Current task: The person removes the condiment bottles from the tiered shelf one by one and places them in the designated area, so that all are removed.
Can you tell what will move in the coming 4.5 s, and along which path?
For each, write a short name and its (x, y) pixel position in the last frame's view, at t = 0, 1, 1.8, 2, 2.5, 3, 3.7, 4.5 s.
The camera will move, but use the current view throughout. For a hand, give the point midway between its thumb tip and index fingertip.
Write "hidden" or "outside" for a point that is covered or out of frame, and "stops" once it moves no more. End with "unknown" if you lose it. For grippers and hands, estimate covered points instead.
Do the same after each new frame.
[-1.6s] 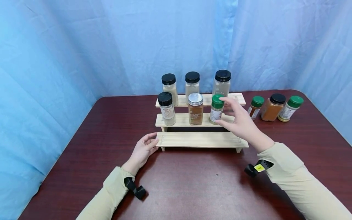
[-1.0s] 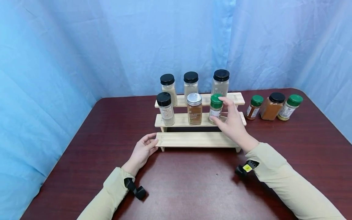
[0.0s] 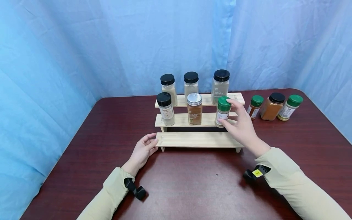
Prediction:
small green-lidded jar of beige spice: (223, 112) (244, 115) (262, 117) (262, 117) (260, 121) stops
right hand: (225, 110) (248, 113) (266, 112) (267, 113) (264, 116) (264, 117) (264, 115) (264, 113)

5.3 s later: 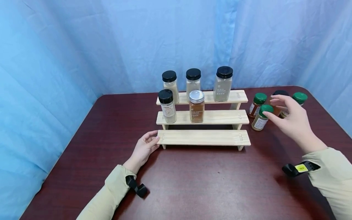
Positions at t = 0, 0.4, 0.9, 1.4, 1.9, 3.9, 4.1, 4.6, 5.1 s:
square silver-lidded jar of brown spice: (197, 108) (197, 108) (197, 108) (197, 108) (197, 108) (197, 109) (197, 109) (198, 112) (202, 116)
right hand: (268, 105) (249, 110) (223, 110) (207, 107) (201, 106) (198, 106) (198, 107) (200, 110) (204, 114)

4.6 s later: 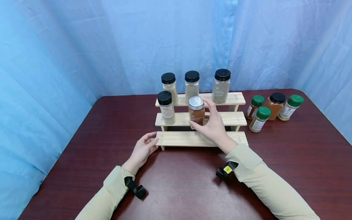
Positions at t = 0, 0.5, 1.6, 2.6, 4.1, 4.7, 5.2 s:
square silver-lidded jar of brown spice: (197, 113) (201, 118) (221, 131) (254, 131) (283, 122) stops
right hand: (199, 111) (203, 116) (223, 129) (258, 130) (287, 116) (286, 117) (284, 117)

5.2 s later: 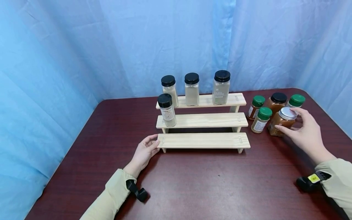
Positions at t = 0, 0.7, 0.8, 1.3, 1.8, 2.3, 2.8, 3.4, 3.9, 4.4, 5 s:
right hand: (285, 117) (284, 115) (284, 115) (286, 111) (272, 106) (236, 111) (205, 114) (177, 111) (170, 110) stops

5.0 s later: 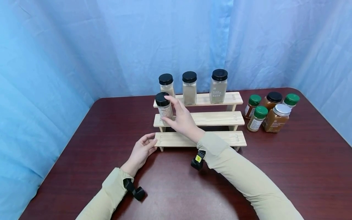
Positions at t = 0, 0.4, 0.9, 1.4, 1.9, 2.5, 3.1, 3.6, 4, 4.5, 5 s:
round black-lidded jar with white label: (164, 109) (166, 111) (172, 117) (188, 125) (206, 132) (232, 132) (280, 124) (311, 112) (307, 114) (300, 117) (297, 116)
right hand: (167, 108) (168, 109) (175, 116) (190, 124) (208, 131) (236, 131) (287, 122) (315, 109) (314, 110) (306, 112) (304, 113)

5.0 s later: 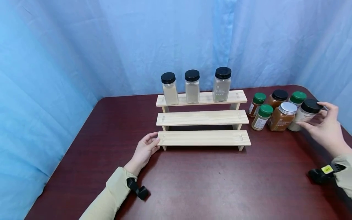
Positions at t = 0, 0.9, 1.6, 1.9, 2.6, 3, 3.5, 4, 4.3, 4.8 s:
right hand: (311, 111) (324, 106) (321, 86) (293, 84) (254, 83) (241, 80) (229, 79) (225, 82) stops

